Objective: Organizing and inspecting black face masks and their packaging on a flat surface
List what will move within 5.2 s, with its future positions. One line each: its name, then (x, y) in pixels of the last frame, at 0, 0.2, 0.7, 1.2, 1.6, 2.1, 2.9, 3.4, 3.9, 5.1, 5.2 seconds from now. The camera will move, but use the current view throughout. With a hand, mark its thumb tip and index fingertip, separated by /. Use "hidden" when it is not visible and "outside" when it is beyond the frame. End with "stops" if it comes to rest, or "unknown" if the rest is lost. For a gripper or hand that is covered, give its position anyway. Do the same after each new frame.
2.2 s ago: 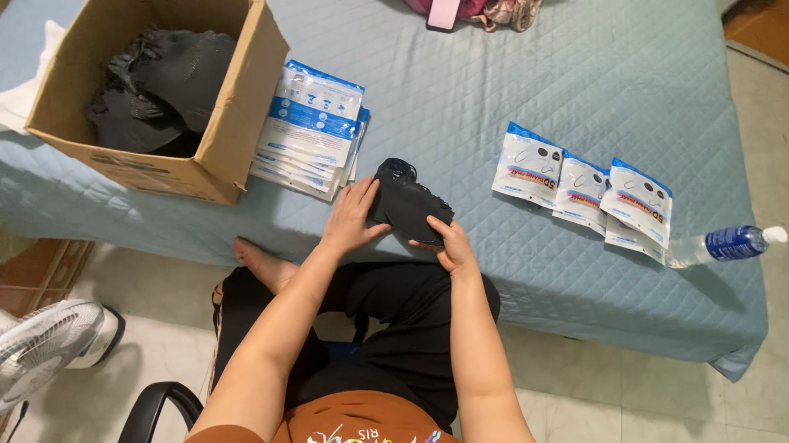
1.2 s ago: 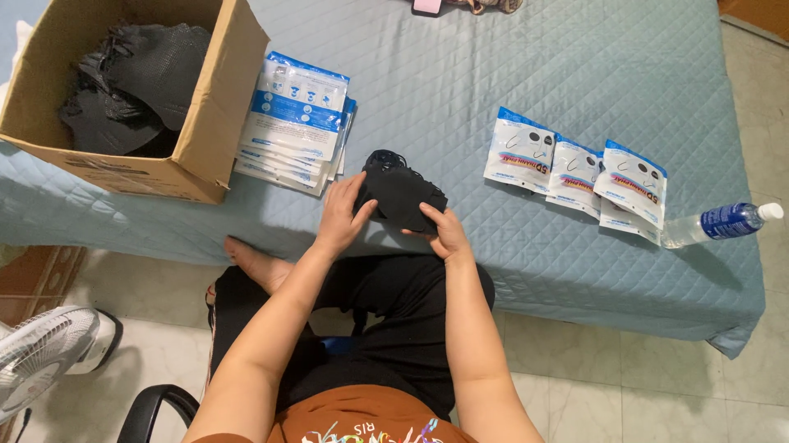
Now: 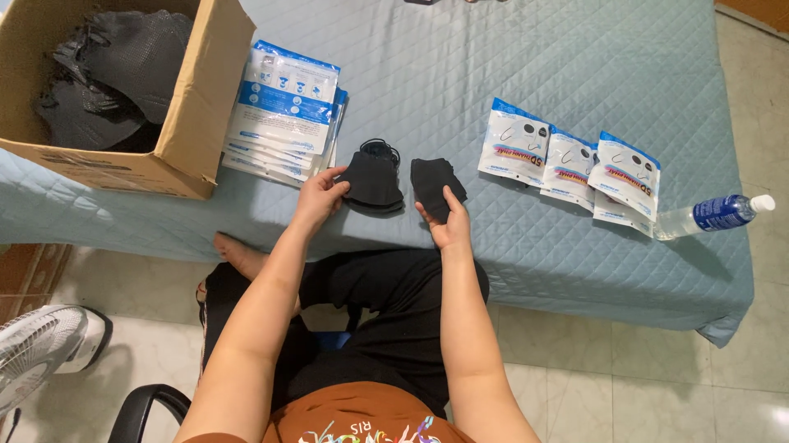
bunch of black face masks: (436, 187) (434, 186) (423, 191) (409, 200) (408, 201) (407, 200) (410, 196) (400, 201) (431, 185) stops
left hand: (348, 185)/(346, 169) (350, 187)/(347, 170) (351, 188)/(348, 172) (349, 184)/(350, 174) (350, 186)/(349, 178) (351, 188)/(348, 179) (350, 188)/(350, 181) (369, 190)/(366, 188) (354, 165)/(356, 155) (352, 178)/(351, 171) (352, 178)/(351, 173)
right hand: (444, 184)/(440, 186) (443, 185)/(439, 186) (435, 187)/(428, 189) (416, 194)/(410, 193) (414, 196)/(410, 193) (414, 195)/(409, 194) (420, 191)/(412, 193) (413, 196)/(404, 197) (436, 185)/(435, 183) (448, 180)/(438, 183) (448, 181)/(437, 184)

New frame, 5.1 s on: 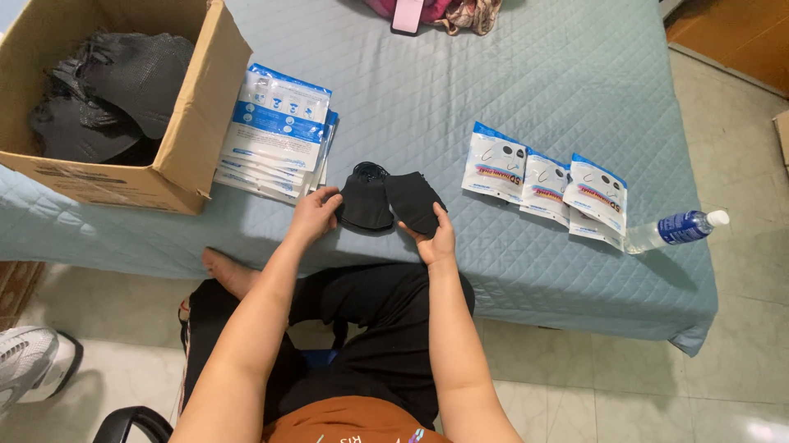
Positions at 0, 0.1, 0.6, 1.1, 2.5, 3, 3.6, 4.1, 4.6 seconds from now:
bunch of black face masks: (414, 202) (414, 201) (396, 208) (383, 216) (420, 203) (418, 203) (407, 209) (409, 205) (393, 213)
left hand: (341, 197)/(340, 191) (341, 197)/(340, 192) (339, 202)/(339, 191) (345, 211)/(350, 206) (344, 200)/(344, 189) (342, 199)/(340, 187) (366, 229)/(354, 187) (363, 222)/(351, 193) (364, 210)/(358, 205)
right hand: (434, 200)/(424, 202) (433, 200)/(423, 203) (411, 207)/(406, 204) (396, 215)/(393, 210) (436, 199)/(427, 201) (445, 198)/(428, 200) (430, 199)/(414, 204) (433, 198)/(414, 201) (408, 208)/(397, 209)

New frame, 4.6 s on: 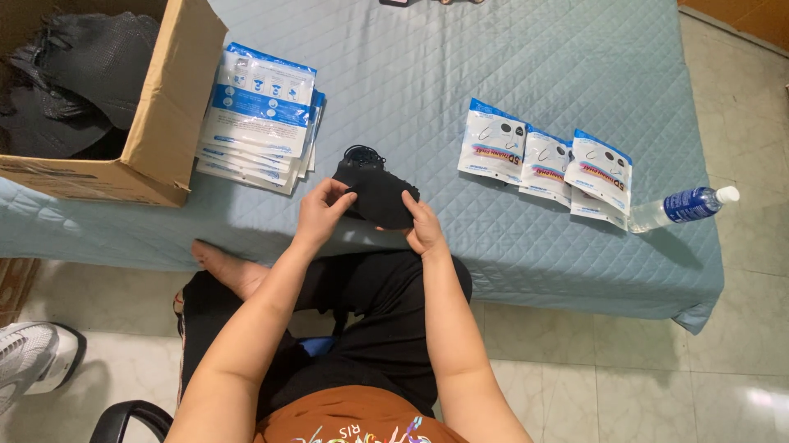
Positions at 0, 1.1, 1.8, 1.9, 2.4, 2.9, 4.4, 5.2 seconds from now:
bunch of black face masks: (386, 198) (420, 184) (410, 186) (409, 185) (385, 192) (381, 196) (411, 182) (386, 190)
left hand: (355, 195)/(349, 191) (328, 176)/(329, 167) (330, 188)/(331, 175) (331, 188)/(331, 175) (341, 186)/(340, 170) (345, 190)/(344, 189) (329, 187)/(330, 175) (352, 192)/(349, 187)
right hand: (401, 192)/(390, 193) (443, 182)/(429, 183) (442, 181)/(421, 183) (439, 180)/(419, 183) (409, 186)/(398, 188) (400, 188)/(390, 192) (433, 181)/(427, 181) (396, 192)/(396, 186)

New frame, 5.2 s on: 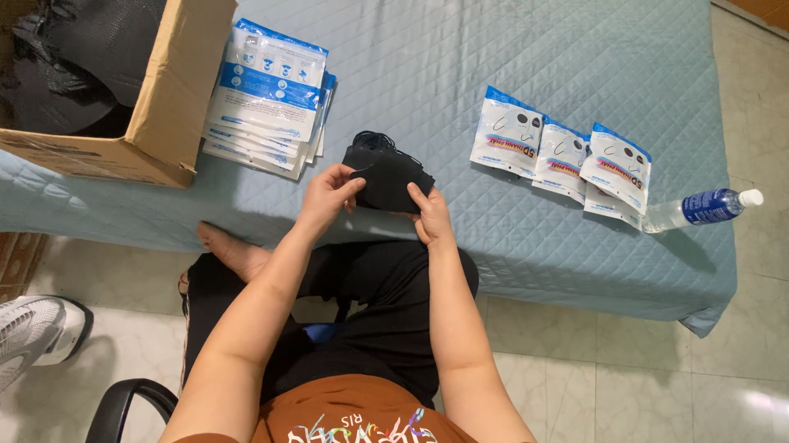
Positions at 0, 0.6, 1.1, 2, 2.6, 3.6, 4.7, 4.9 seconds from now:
bunch of black face masks: (397, 181) (428, 177) (431, 172) (402, 184) (419, 187) (394, 187) hidden hidden
stack of black face masks: (369, 161) (369, 161) (369, 161) (369, 161) (369, 161) (369, 161) (374, 184) (371, 190)
left hand: (362, 181)/(359, 176) (335, 146)/(334, 138) (341, 175)/(340, 162) (359, 174)/(356, 159) (352, 159)/(352, 154) (371, 182)/(374, 171) (371, 197)/(362, 181) (375, 192)/(359, 189)
right hand: (407, 183)/(408, 177) (454, 174)/(440, 176) (455, 174)/(442, 176) (412, 182)/(415, 177) (429, 177)/(422, 175) (417, 180)/(414, 181) (383, 198)/(397, 192) (380, 201)/(390, 192)

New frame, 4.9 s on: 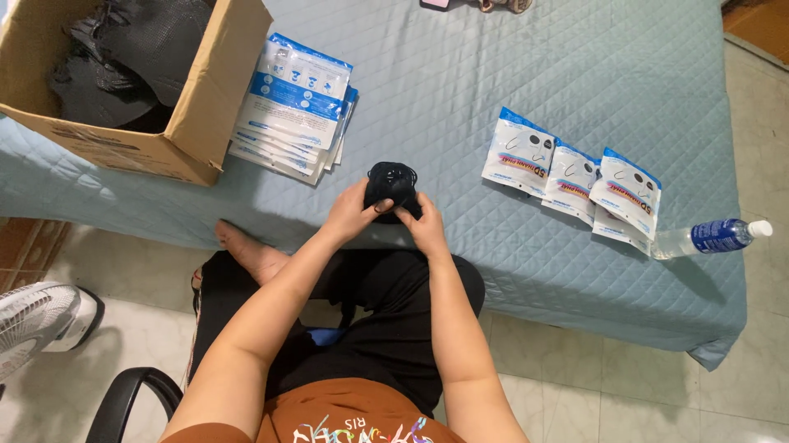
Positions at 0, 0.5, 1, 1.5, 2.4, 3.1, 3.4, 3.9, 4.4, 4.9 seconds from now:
stack of black face masks: (392, 191) (367, 247) (332, 213) (318, 205) (316, 198) (368, 224) (383, 222) (391, 217) (392, 222) (392, 211)
blue and white mask pouch: (298, 92) (298, 92) (298, 92) (300, 93) (379, 137) (403, 178) (420, 175) (421, 177) (418, 182) (413, 182)
left hand: (391, 199)/(375, 196) (380, 262)/(381, 201) (354, 216)/(344, 182) (350, 204)/(341, 177) (340, 201)/(329, 172) (374, 225)/(367, 195) (391, 220)/(375, 184) (382, 192)/(372, 179) (388, 195)/(379, 202) (393, 204)/(391, 193)
right hand: (394, 208)/(404, 201) (377, 245)/(382, 236) (359, 192)/(365, 175) (296, 141)/(302, 123) (386, 162)/(389, 164) (389, 204)/(393, 205) (394, 199)/(401, 200) (393, 198)/(397, 192) (390, 197)/(385, 180) (392, 198)/(386, 181)

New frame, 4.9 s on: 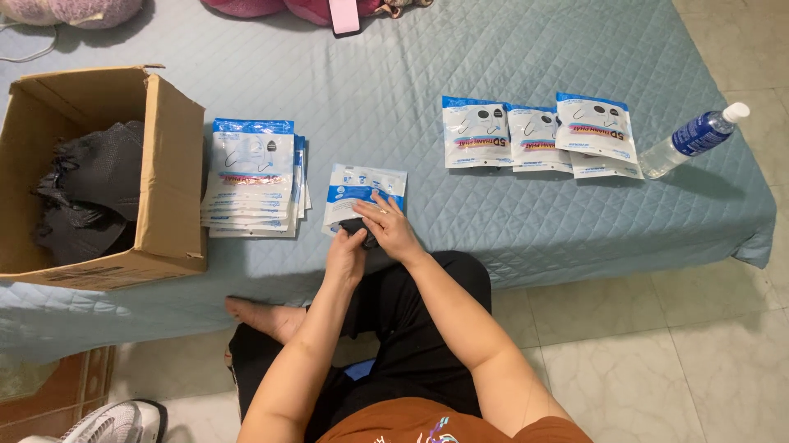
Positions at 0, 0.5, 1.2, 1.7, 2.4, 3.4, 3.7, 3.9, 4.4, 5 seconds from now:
blue and white mask pouch: (366, 198) (357, 200) (358, 191) (452, 153) (536, 133) (518, 139) stops
left hand: (366, 222)/(361, 214) (358, 227)/(361, 222) (342, 216)/(345, 219) (370, 232)/(359, 209) (371, 233)/(359, 209) (364, 258)/(355, 227) (334, 283)/(337, 270) (173, 238)/(172, 222) (143, 195)/(138, 217) (147, 187)/(139, 193)
right hand: (362, 218)/(351, 205) (360, 221)/(349, 209) (376, 220)/(360, 196) (473, 171)/(476, 165) (552, 151)/(541, 150) (331, 232)/(343, 205) stops

